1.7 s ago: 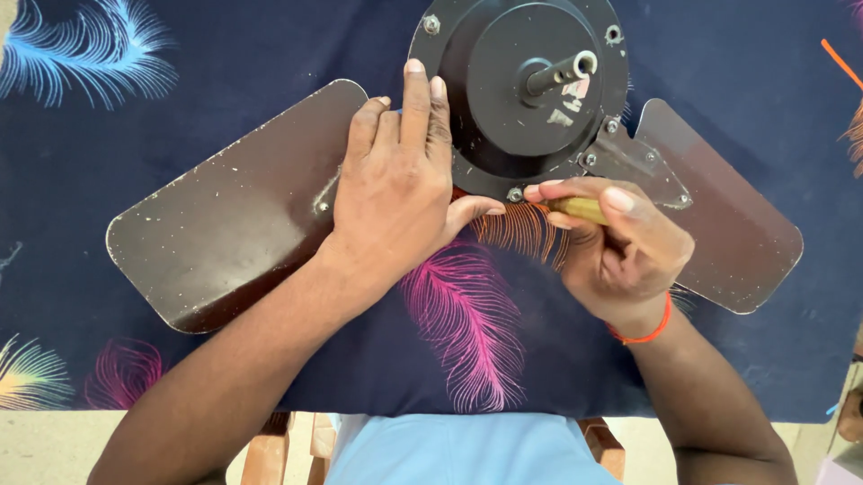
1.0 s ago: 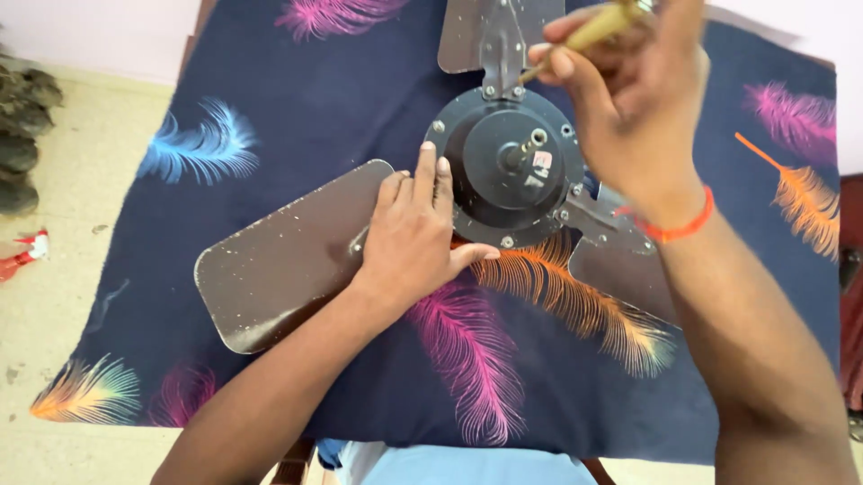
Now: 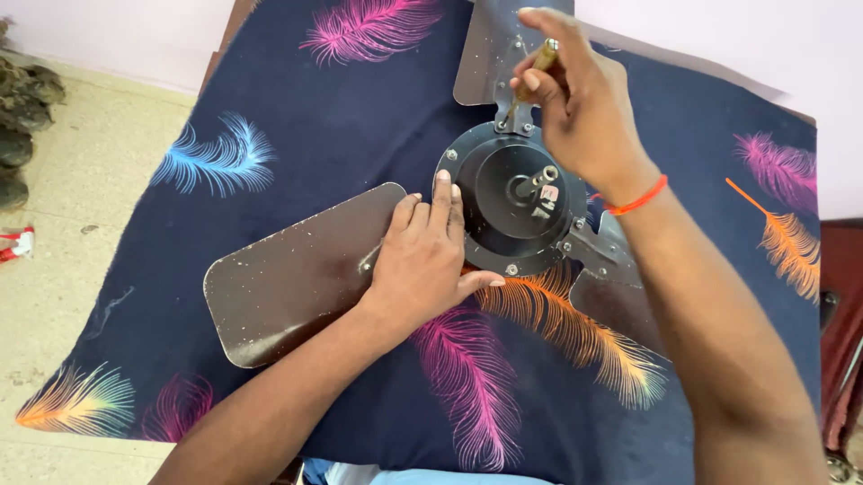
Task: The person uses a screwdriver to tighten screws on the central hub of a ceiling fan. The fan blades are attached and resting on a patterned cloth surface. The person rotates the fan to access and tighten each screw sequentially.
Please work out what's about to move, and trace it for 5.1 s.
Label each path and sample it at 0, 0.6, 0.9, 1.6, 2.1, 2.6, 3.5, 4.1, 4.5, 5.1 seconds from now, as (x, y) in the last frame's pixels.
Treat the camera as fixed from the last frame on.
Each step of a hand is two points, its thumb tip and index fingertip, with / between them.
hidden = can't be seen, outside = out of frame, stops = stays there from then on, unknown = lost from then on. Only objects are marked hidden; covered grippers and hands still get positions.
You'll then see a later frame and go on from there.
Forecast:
yellow-handled screwdriver: (534, 73) (533, 82) (533, 82) (531, 86) (543, 88) (524, 105) (530, 106) (532, 112) (590, 97) (567, 121)
left hand: (499, 284)/(449, 189) (551, 240)/(506, 141) (544, 247)/(506, 152) (548, 242)/(507, 146) (548, 245)/(507, 145) (548, 246)/(509, 143) (550, 244)/(507, 141) (549, 243)/(509, 142) stops
right hand: (527, 67)/(528, 25) (538, 75)/(521, 39) (537, 80)/(521, 45) (511, 91)/(535, 61) (522, 92)/(556, 82) (523, 95)/(545, 78) (554, 105)/(539, 83) (534, 103)/(571, 108) (617, 105)/(590, 88) (590, 121)/(563, 109)

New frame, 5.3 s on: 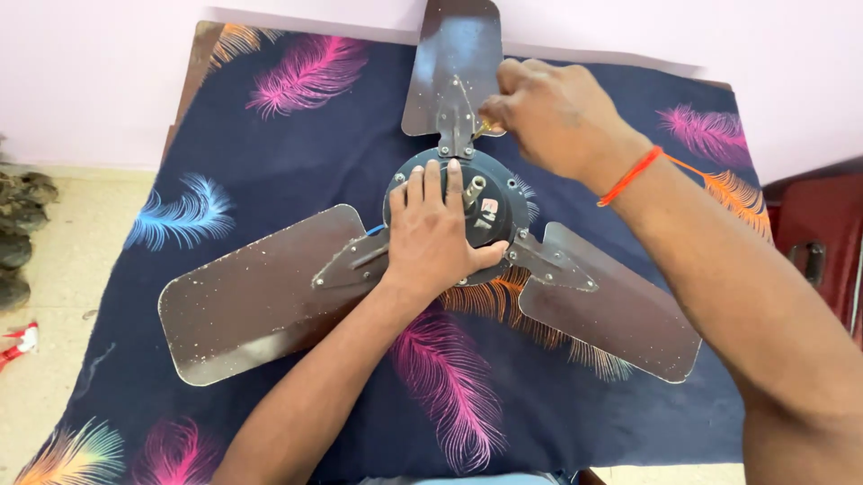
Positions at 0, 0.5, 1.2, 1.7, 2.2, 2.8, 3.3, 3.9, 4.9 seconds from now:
yellow-handled screwdriver: (488, 125) (484, 124) (490, 120) (481, 115) (504, 104) (489, 107) (501, 100) (496, 96) (493, 104)
right hand: (519, 128)/(490, 118) (507, 127)/(491, 119) (514, 133)/(488, 99) (486, 112)/(461, 86) (505, 97)/(520, 56) (488, 103)/(509, 87) (502, 110)/(524, 79) (486, 110)/(512, 66) (485, 97)/(512, 82)

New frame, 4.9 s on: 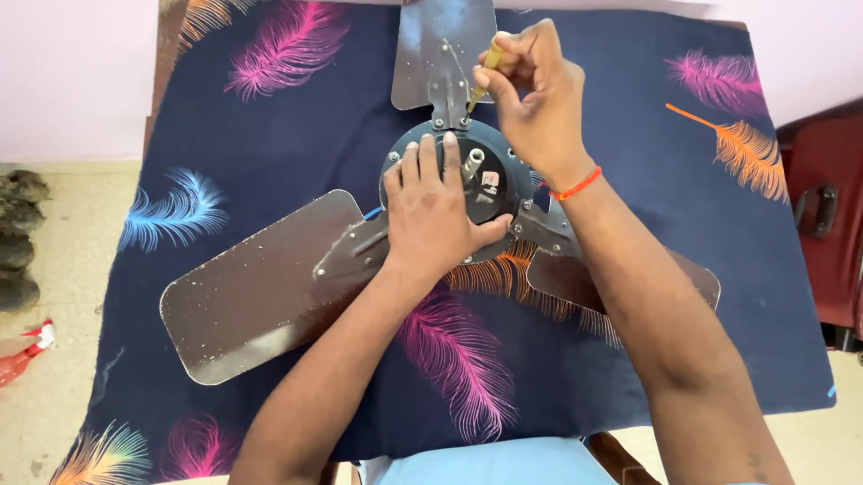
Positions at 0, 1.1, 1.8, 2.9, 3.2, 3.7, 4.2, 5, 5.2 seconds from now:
right hand: (476, 64)/(504, 44) (474, 64)/(487, 39) (470, 61)/(495, 35) (472, 56)/(501, 37) (473, 54)/(505, 34) (491, 61)/(512, 31) (485, 62)/(512, 32) (464, 67)/(489, 29) (476, 68)/(507, 40)

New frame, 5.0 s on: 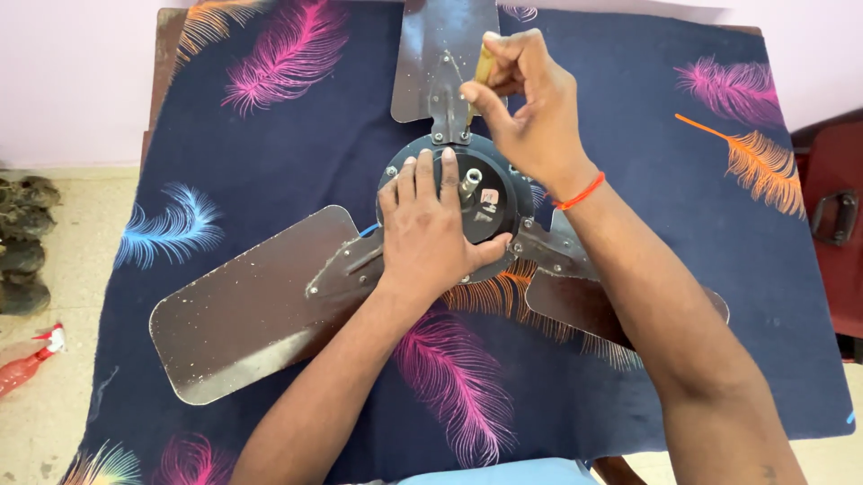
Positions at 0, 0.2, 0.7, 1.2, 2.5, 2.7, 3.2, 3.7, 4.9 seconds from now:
yellow-handled screwdriver: (480, 81) (491, 86) (492, 97) (534, 114) (563, 183) (564, 179) (566, 185) stops
right hand: (464, 86)/(489, 48) (476, 86)/(509, 58) (492, 92)/(511, 79) (525, 113)/(558, 93) (550, 189)/(588, 165) (557, 185)/(592, 160) (564, 195)/(600, 174) (568, 194)/(607, 170) (565, 195)/(600, 170)

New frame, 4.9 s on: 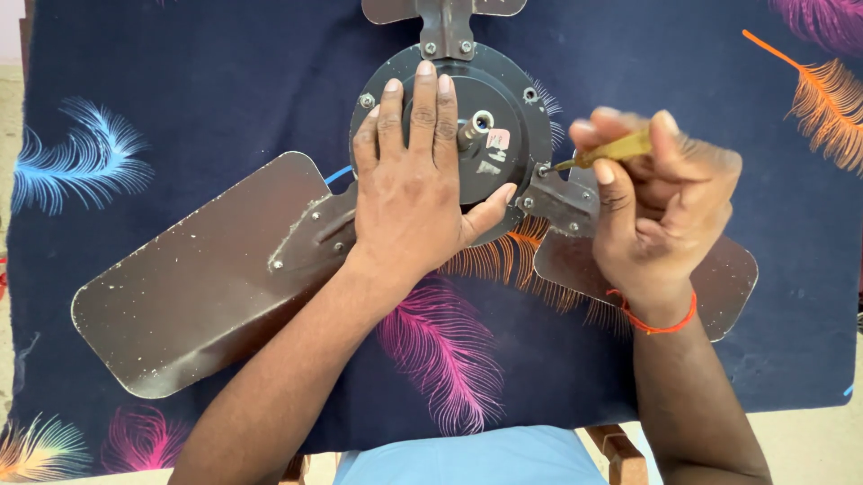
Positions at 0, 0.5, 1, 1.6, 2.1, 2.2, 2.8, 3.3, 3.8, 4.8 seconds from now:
yellow-handled screwdriver: (607, 151) (610, 150) (613, 150) (606, 153) (611, 150) (615, 139) (607, 192) (624, 165) (620, 140) (601, 154)
right hand: (595, 159)/(654, 133) (596, 156)/(662, 133) (608, 152)/(667, 142) (590, 161)/(653, 142) (594, 148)/(662, 129) (601, 146)/(668, 121) (587, 195)/(669, 169) (607, 165)/(686, 158) (614, 142)/(678, 113) (594, 149)/(639, 131)

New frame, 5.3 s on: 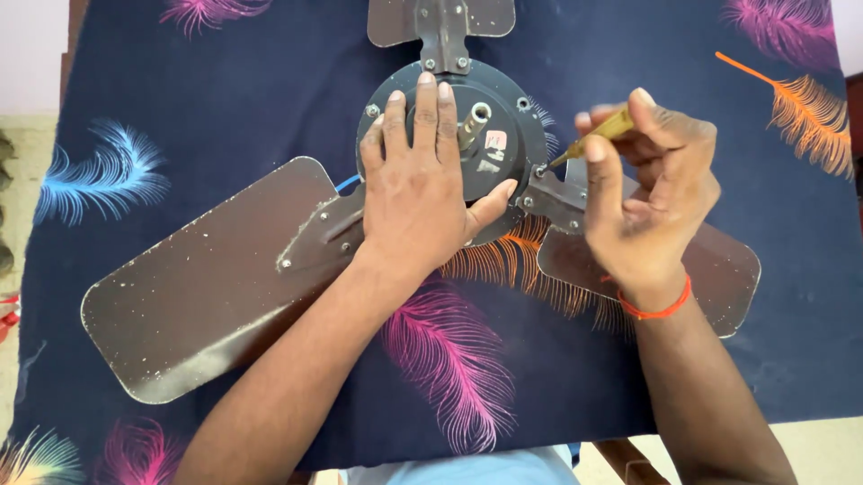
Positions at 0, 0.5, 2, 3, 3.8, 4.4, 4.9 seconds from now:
right hand: (589, 136)/(633, 107) (592, 149)/(631, 120) (598, 139)/(644, 113) (588, 140)/(638, 96) (587, 141)/(630, 92) (592, 148)/(646, 92) (596, 142)/(645, 101)

